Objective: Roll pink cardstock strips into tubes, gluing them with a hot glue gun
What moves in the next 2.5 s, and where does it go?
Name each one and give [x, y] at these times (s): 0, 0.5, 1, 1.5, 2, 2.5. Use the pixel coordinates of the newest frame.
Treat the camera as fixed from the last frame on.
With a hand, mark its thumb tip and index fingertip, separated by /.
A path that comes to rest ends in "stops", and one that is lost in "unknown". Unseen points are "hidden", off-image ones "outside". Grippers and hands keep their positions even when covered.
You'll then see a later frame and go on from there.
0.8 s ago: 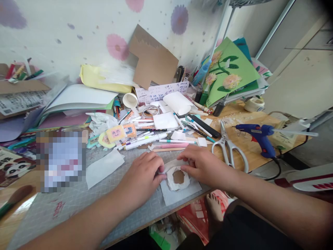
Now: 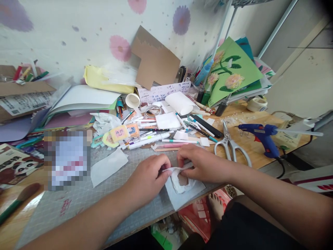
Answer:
tissue-wrapped cardboard disc: [182, 180] [177, 170] [174, 169] [172, 165] [173, 167] [168, 152]
white tissue square: [184, 192] [174, 174] [173, 171] [171, 169] [170, 170] [168, 153]
left hand: [169, 170]/[169, 173] [177, 170]/[176, 160] [172, 167]/[174, 162] [170, 164]/[173, 162] [173, 171]/[173, 162] [163, 154]/[162, 139]
right hand: [186, 172]/[183, 169] [180, 164]/[178, 156] [179, 172]/[171, 154] [181, 169]/[171, 150] [181, 165]/[184, 163] [176, 154]/[175, 153]

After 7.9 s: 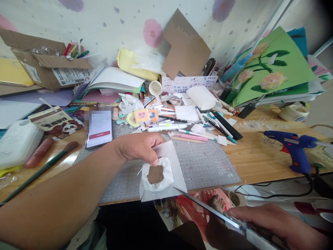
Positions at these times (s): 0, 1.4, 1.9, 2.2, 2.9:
tissue-wrapped cardboard disc: [156, 174] [155, 176] [154, 173] [152, 189] [137, 225]
white tissue square: [164, 174] [162, 175] [162, 172] [159, 191] [139, 235]
left hand: [157, 171]/[164, 169] [156, 172]/[166, 169] [155, 169]/[163, 168] [154, 182]/[159, 182] [149, 215]/[150, 219]

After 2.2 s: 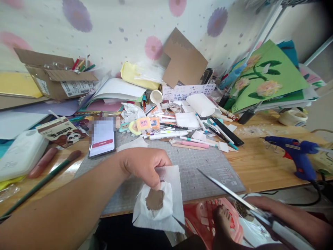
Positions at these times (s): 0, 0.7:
tissue-wrapped cardboard disc: [156, 200] [141, 240]
white tissue square: [162, 203] outside
left hand: [157, 193]/[162, 192] [152, 229]/[154, 233]

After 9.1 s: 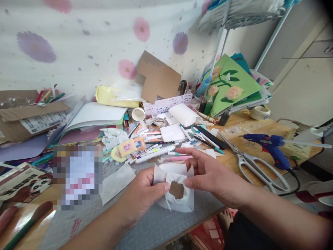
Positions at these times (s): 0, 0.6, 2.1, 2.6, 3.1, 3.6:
tissue-wrapped cardboard disc: [177, 190] [173, 184] [162, 169] stops
white tissue square: [175, 187] [171, 182] [157, 163] [156, 161] stops
blue hot glue gun: [271, 145] [271, 145] [205, 180] [201, 182] [206, 181] [207, 180]
left hand: [172, 185]/[177, 175] [175, 178]/[177, 179] [159, 167]/[162, 171] [158, 166]/[156, 179] [156, 166]/[160, 171] [156, 165]/[160, 166]
right hand: [184, 185]/[177, 153] [177, 177]/[174, 154] [193, 184]/[190, 185] [190, 183]/[196, 192] [196, 185]/[193, 187] [198, 182]/[183, 171]

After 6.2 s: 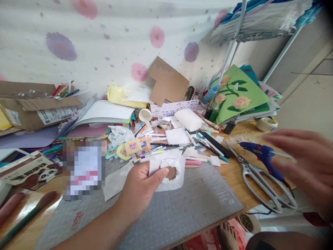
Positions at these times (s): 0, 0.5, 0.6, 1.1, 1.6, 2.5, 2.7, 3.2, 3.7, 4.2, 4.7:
tissue-wrapped cardboard disc: [170, 172] [176, 181] [174, 180] [174, 183] [171, 181] [173, 179] [173, 179] [175, 181] [175, 181] [176, 184] [174, 180]
white tissue square: [168, 167] [172, 174] [171, 174] [165, 172] [162, 170] [161, 170] [163, 170] [169, 173] [169, 172] [167, 174] [170, 170]
left hand: [169, 167]/[170, 169] [172, 177]/[175, 183] [171, 176]/[173, 182] [171, 174]/[172, 182] [171, 172]/[173, 167] [170, 171]/[173, 175] [171, 172]/[172, 177] [171, 176]/[174, 179] [171, 176]/[174, 181] [173, 177]/[174, 184] [171, 173]/[172, 176]

